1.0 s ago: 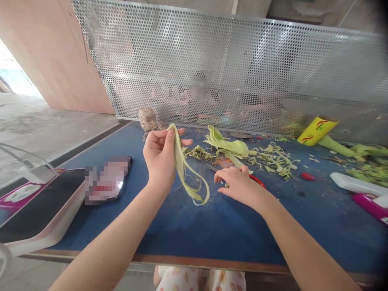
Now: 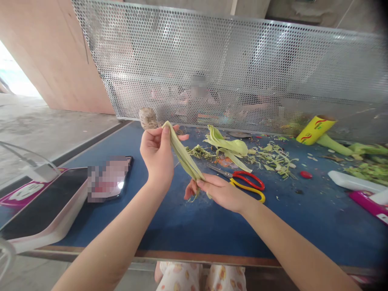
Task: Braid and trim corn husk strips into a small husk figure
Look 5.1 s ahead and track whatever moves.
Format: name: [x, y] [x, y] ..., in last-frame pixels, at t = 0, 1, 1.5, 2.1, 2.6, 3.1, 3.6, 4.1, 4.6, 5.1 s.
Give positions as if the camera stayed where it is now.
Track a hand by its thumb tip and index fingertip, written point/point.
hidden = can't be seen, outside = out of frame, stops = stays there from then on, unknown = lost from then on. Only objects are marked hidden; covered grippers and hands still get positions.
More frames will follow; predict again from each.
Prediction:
bundle of pale green corn husk strips: [186, 158] [185, 159] [184, 163] [181, 153] [206, 143] [222, 145] [222, 150] [224, 151] [223, 153] [220, 153]
short piece of brown twine: hidden hidden hidden hidden [172, 167] [177, 164] [186, 134] [229, 161] [228, 163] [227, 164]
left hand: [169, 126]/[165, 132] [169, 126]/[165, 133] [172, 126]/[168, 134] [163, 121]/[157, 129] [182, 137]/[182, 140] [171, 165]/[176, 151] [180, 143]/[183, 135] [224, 164]/[222, 163] [220, 164]/[208, 165] [220, 167]/[211, 166]
right hand: [195, 180]/[197, 193] [196, 179]/[199, 198] [196, 175]/[184, 196] [197, 180]/[199, 192] [220, 159]/[218, 170] [227, 154]/[225, 162] [227, 154]/[221, 160] [225, 155]/[220, 162] [223, 161]/[216, 163] [227, 154]/[224, 167]

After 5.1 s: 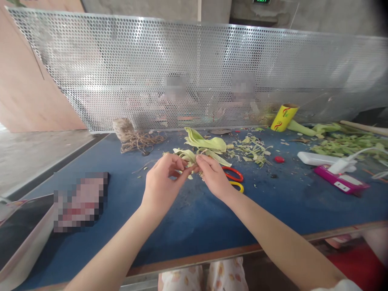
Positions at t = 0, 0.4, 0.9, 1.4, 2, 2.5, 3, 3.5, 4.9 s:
bundle of pale green corn husk strips: [189, 158] [189, 154] [178, 163] [188, 161] [181, 189] [183, 188] [183, 177] [179, 179] [186, 178]
short piece of brown twine: [193, 167] [194, 166] [194, 170] hidden hidden hidden [192, 181] [193, 171] [196, 164]
left hand: [190, 171]/[180, 172] [195, 170]/[181, 164] [188, 167]/[166, 149] [122, 132]/[125, 132] [184, 158]/[194, 160] [188, 164]/[184, 178] [183, 159]/[187, 167] [177, 157]/[183, 165] [190, 170]/[177, 133]
right hand: [196, 157]/[195, 170] [199, 157]/[197, 170] [195, 164]/[189, 183] [196, 171]/[194, 177] [190, 180]/[188, 178] [191, 177]/[186, 176] [192, 177]/[180, 173] [189, 175]/[192, 175] [195, 164]/[199, 181]

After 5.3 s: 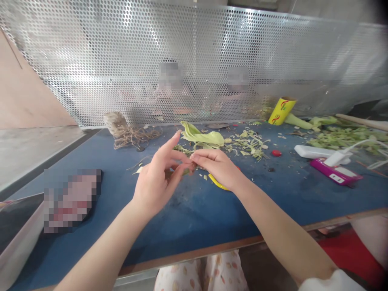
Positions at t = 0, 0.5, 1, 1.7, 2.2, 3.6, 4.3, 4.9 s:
bundle of pale green corn husk strips: [172, 172] [188, 165] hidden hidden [143, 175] [174, 172] [159, 205] [159, 199]
short piece of brown twine: [192, 162] [192, 164] [191, 161] [191, 158] [191, 162] [187, 160] [183, 160] [178, 165]
left hand: [184, 167]/[178, 135] [184, 169]/[190, 168] [185, 167]/[190, 160] [185, 166]/[186, 165] [189, 173]/[189, 176] [183, 169]/[187, 169] [184, 158]/[184, 175] [178, 152]/[180, 163]
right hand: [191, 157]/[193, 172] [197, 152]/[198, 166] [193, 157]/[193, 169] [194, 159]/[191, 166] [194, 161]/[193, 166] [196, 162]/[190, 168] [190, 164]/[189, 166] [186, 173]/[182, 159]

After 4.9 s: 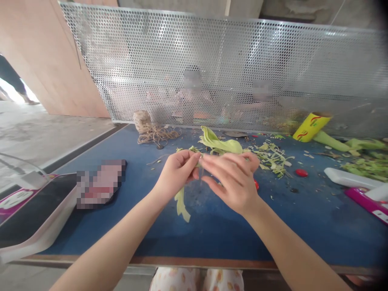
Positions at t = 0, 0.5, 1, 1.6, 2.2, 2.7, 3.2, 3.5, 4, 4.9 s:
bundle of pale green corn husk strips: [180, 196] [189, 171] [189, 171] [188, 187] [183, 187] [191, 186] [189, 186] [186, 189] [192, 201] [196, 189]
short piece of brown twine: [201, 167] [209, 166] [209, 167] [209, 162] [207, 165] [208, 165] [208, 165] [208, 164] [201, 169] [204, 162]
left hand: [202, 155]/[202, 165] [213, 171]/[207, 169] [210, 171]/[207, 172] [208, 163]/[205, 169] [208, 160]/[199, 159] [204, 164]/[195, 166] [202, 164]/[194, 166] [208, 160]/[203, 156] [211, 162]/[205, 171] [205, 161]/[203, 165]
right hand: [207, 176]/[207, 162] [216, 166]/[214, 171] [222, 163]/[219, 172] [222, 161]/[217, 168] [209, 171]/[209, 155] [208, 169]/[209, 168] [210, 170]/[210, 170] [208, 173]/[211, 156] [209, 176]/[204, 178] [210, 175]/[202, 181]

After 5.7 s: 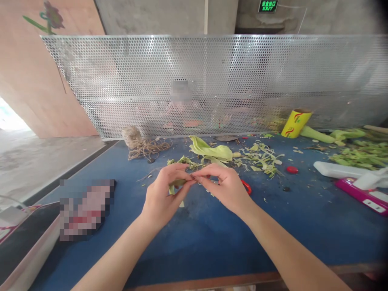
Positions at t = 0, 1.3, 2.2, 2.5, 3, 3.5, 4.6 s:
bundle of pale green corn husk strips: [177, 187] [186, 190] [187, 190] [185, 191] [189, 208] [195, 219] [193, 194]
short piece of brown twine: [193, 177] [198, 182] [197, 178] [196, 179] [198, 181] [196, 190] [191, 183]
left hand: [190, 182]/[184, 167] [197, 190]/[201, 189] [192, 185]/[197, 173] [193, 188]/[195, 169] [194, 185]/[201, 185] [191, 189]/[196, 195] [178, 184]/[181, 187]
right hand: [199, 179]/[191, 176] [199, 180]/[199, 180] [204, 180]/[198, 183] [202, 183]/[198, 185] [203, 195]/[205, 205] [207, 198]/[204, 205] [203, 193]/[196, 199]

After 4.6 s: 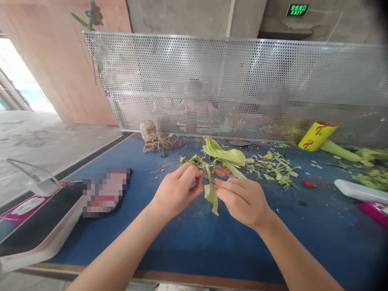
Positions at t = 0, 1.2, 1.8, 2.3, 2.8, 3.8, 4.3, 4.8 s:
bundle of pale green corn husk strips: [211, 191] [213, 190] [224, 199] [225, 202] [239, 209] [225, 217] [237, 216] [229, 214]
short piece of brown twine: [210, 179] [210, 176] [213, 177] [213, 178] [215, 191] [214, 186] [219, 189] hidden
left hand: [197, 179]/[200, 183] [204, 178]/[204, 181] [206, 183]/[212, 185] [206, 180]/[210, 180] [212, 196]/[218, 178] [209, 185]/[210, 167] [213, 203]/[225, 206] [210, 185]/[224, 176]
right hand: [222, 192]/[215, 196] [217, 180]/[218, 176] [216, 177]/[215, 177] [219, 177]/[220, 176] [217, 193]/[217, 175] [213, 185]/[215, 184] [215, 184]/[216, 179] [218, 185]/[214, 171]

